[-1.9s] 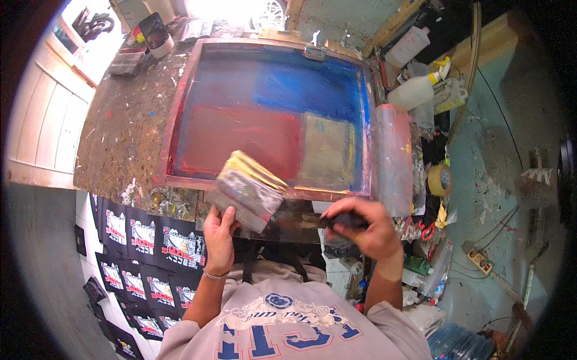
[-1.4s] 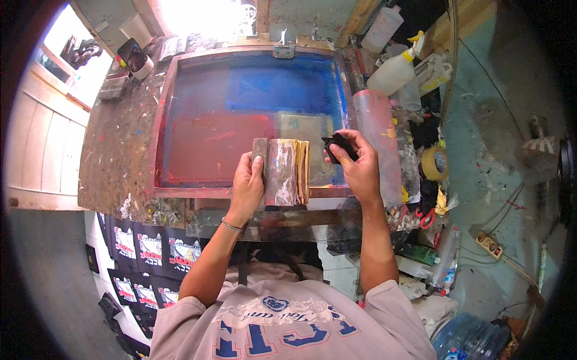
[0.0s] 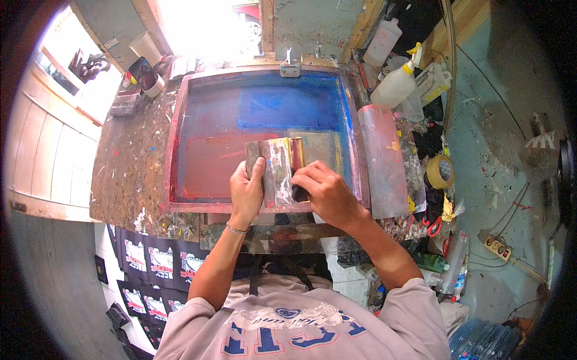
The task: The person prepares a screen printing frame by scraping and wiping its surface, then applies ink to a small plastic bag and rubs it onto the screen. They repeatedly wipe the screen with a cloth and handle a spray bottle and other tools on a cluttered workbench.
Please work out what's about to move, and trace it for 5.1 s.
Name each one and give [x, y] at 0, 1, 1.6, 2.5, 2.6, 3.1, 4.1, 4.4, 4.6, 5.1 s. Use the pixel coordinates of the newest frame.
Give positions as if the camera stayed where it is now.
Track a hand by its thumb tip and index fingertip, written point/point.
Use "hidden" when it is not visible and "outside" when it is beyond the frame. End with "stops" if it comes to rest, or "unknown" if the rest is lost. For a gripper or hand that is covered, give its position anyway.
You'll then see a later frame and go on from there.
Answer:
ink-stained squeegee with red blade: [275, 173] [275, 181] [276, 180] [277, 183] [277, 185] [270, 177] [272, 177] [266, 173] [272, 178] [270, 177]
small black wiping rag: [300, 192] [297, 149] [294, 142] [289, 146] [294, 151] [291, 199] [292, 151] [295, 197] [292, 139] [292, 198]
left hand: [257, 159]/[263, 164] [259, 165]/[267, 170] [257, 167]/[265, 169] [260, 168]/[266, 171] [259, 170]/[265, 172] [253, 163]/[261, 166] [253, 163]/[260, 164] [245, 162]/[253, 164] [253, 166]/[260, 166] [250, 165]/[258, 167]
right hand: [305, 193]/[295, 183] [306, 162]/[299, 148] [305, 147]/[298, 138] [298, 156]/[290, 148] [300, 164]/[291, 153] [304, 208]/[292, 201] [299, 160]/[296, 147] [306, 199]/[297, 191] [301, 145]/[293, 137] [304, 203]/[293, 197]

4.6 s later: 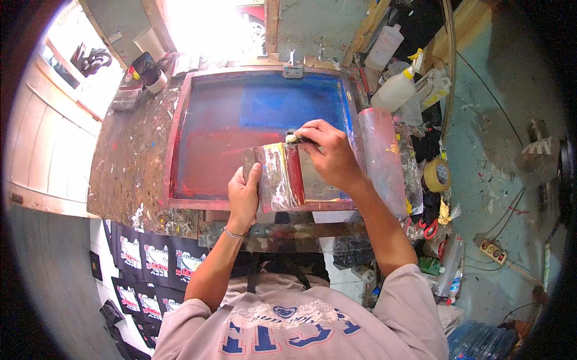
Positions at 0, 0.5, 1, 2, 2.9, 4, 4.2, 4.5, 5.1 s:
ink-stained squeegee with red blade: [274, 177] [271, 176] [258, 167] [233, 164] [244, 200] stops
small black wiping rag: [296, 139] [294, 197] [298, 171] [324, 184] [271, 167] [274, 203] [259, 176] [249, 176] [248, 181]
left hand: [255, 165]/[262, 164] [253, 163]/[259, 166] [235, 156]/[243, 159] [225, 171]/[220, 159] [263, 227]/[239, 209] [258, 228]/[233, 190] stops
right hand: [304, 145]/[297, 137] [305, 203]/[294, 196] [307, 177]/[299, 167] [325, 189]/[318, 180] [272, 170]/[265, 162] [282, 199]/[270, 197] [260, 174]/[254, 173] [253, 175]/[248, 168] [256, 184]/[249, 176]

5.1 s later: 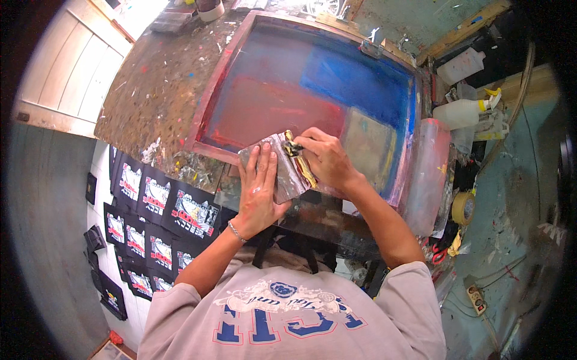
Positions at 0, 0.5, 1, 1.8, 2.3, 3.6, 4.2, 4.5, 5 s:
ink-stained squeegee with red blade: [281, 167] [280, 167] [280, 169] [281, 169] [276, 168] [233, 157] [236, 137] [223, 142] [187, 183]
small black wiping rag: [292, 147] [305, 154] [298, 156] [298, 148] [308, 185] [267, 158] [270, 175] [296, 176] [288, 161]
left hand: [287, 198]/[273, 151] [281, 201]/[275, 152] [281, 204]/[276, 154] [283, 204]/[273, 154] [283, 203]/[273, 154] [224, 156]/[224, 155] [224, 132]/[228, 135] [208, 141]/[215, 143] [174, 189]/[181, 183]
right hand: [300, 153]/[295, 142] [320, 149]/[304, 144] [309, 152]/[296, 148] [310, 146]/[296, 139] [316, 188]/[305, 178] [282, 161]/[268, 144] [285, 179]/[272, 166] [301, 177]/[293, 165] [294, 168]/[284, 159]

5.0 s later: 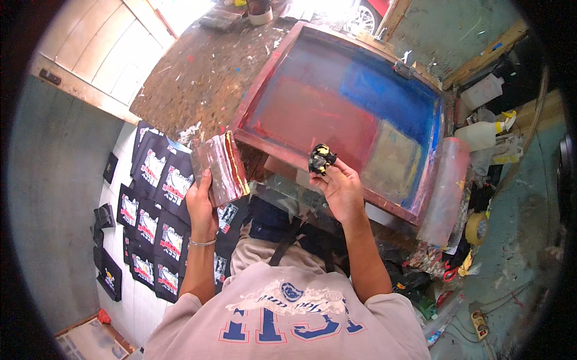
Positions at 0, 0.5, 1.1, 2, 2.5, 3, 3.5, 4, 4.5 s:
ink-stained squeegee with red blade: [220, 169] [145, 212] [155, 223] [170, 213] [160, 219] [174, 221] [221, 172] [295, 160] [295, 160]
small black wiping rag: [321, 159] [221, 208] [251, 164] [207, 196] [211, 206] hidden hidden hidden hidden
left hand: [206, 172]/[214, 169] [142, 219]/[150, 209] [158, 232]/[164, 225] [174, 215]/[179, 210] [163, 224]/[167, 219] [174, 227]/[177, 222] [208, 175]/[217, 171] [278, 168]/[281, 165] [260, 164]/[269, 163]
right hand: [326, 166]/[317, 157] [227, 211]/[224, 204] [251, 172]/[255, 169] [211, 191]/[201, 188] [214, 198]/[211, 192] [251, 163]/[250, 163] [269, 227]/[263, 224] [356, 228]/[350, 224] [431, 214]/[427, 206]

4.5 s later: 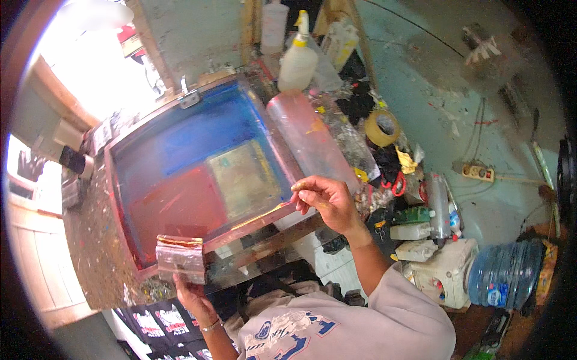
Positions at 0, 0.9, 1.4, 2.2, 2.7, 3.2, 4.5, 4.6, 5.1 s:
long black fabric strip: [357, 93] [360, 92] [382, 69] [373, 53] [357, 60] stops
black fabric scrap: [350, 115] [350, 115] [350, 115] [350, 115] [346, 115] [364, 81] [345, 95] stops
left hand: [173, 276]/[180, 266] [142, 296]/[146, 291] [120, 271]/[125, 269] [123, 253]/[126, 251] [128, 241]/[133, 246] [125, 252]/[129, 251] [145, 238]/[148, 237] stops
right hand: [301, 193]/[292, 191] [366, 103]/[370, 100] [394, 66]/[395, 69] [377, 46]/[380, 47] [355, 120]/[357, 117] [378, 66]/[378, 65] [366, 105]/[362, 99] [367, 107]/[363, 100] [369, 109]/[363, 107]

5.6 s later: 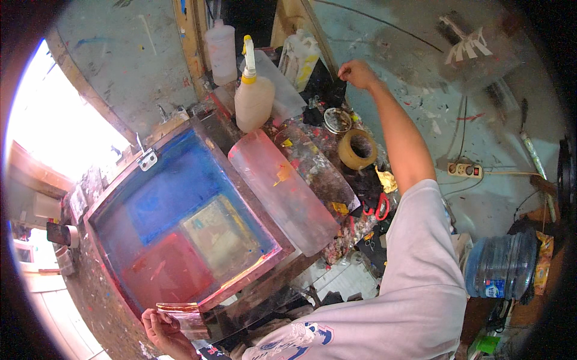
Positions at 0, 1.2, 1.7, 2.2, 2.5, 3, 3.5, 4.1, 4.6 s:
long black fabric strip: [332, 88] [360, 45] [363, 50] [320, 79] [318, 82] [318, 82] [318, 82] [318, 82] hidden
black fabric scrap: [313, 117] [313, 117] [313, 117] [313, 117] [313, 117] [334, 84] [312, 119] [345, 83] outside
left hand: [149, 313]/[152, 311] [149, 303]/[150, 300] [166, 300]/[168, 298] [154, 310]/[156, 310] [148, 315]/[149, 313] [146, 321]/[148, 317] [148, 332]/[150, 328] [148, 333]/[151, 333] outside
right hand: [342, 77]/[340, 75] [378, 8]/[376, 8] [381, 4]/[376, 2] [328, 70]/[332, 67] [310, 94]/[316, 81] [341, 78]/[344, 72] [306, 123]/[317, 113] [347, 78]/[353, 79] [249, 255]/[241, 203]

